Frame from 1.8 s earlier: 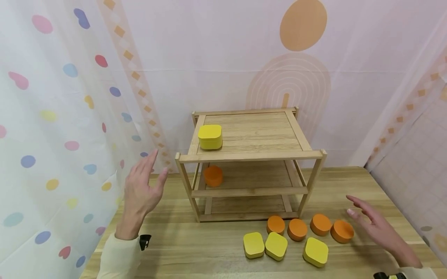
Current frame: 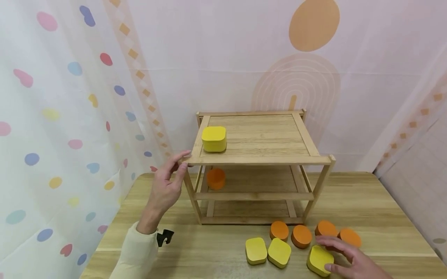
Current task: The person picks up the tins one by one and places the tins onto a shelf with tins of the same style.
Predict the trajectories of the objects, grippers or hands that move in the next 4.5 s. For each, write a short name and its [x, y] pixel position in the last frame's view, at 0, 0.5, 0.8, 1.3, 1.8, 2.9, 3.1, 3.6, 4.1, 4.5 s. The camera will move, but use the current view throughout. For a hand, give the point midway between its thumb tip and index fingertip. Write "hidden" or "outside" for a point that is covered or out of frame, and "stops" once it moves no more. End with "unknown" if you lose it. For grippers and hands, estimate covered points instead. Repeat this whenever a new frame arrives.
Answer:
yellow square tin: [320, 260] [320, 262] [320, 261] [320, 260] [320, 260] [323, 254] [322, 248] [319, 234] [307, 215] [300, 197]
right hand: [309, 248] [306, 255] [306, 257] [308, 260] [307, 262] [311, 253] [311, 248] [308, 234] [296, 218] [289, 201]

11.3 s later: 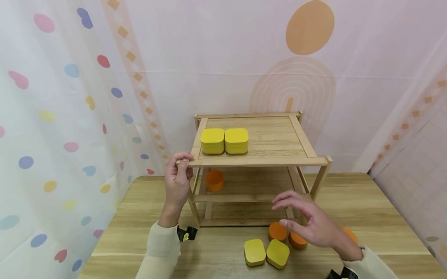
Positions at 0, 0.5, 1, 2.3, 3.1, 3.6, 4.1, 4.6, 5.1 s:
right hand: [266, 215] [268, 226] [268, 240] [272, 252] [263, 258] stops

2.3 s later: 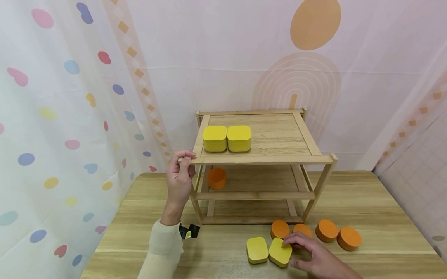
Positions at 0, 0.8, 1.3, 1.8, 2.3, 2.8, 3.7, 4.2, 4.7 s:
yellow square tin: [280, 252] [279, 257] [280, 256] [279, 256] [279, 256] [278, 256] [281, 256] [283, 250] [287, 242]
right hand: [275, 251] [266, 256] [267, 256] [268, 256] [267, 256] [267, 255] [268, 254] [272, 248] [274, 240]

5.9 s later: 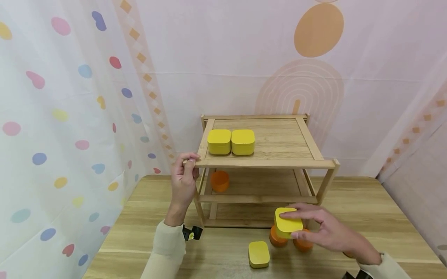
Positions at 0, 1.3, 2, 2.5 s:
yellow square tin: [288, 223] [274, 203] [286, 176] [289, 152]
right hand: [276, 224] [263, 206] [275, 179] [276, 154]

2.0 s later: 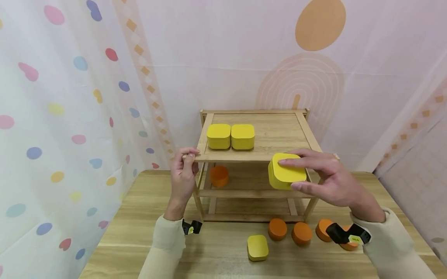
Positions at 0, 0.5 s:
yellow square tin: [287, 171] [290, 148]
right hand: [276, 174] [277, 149]

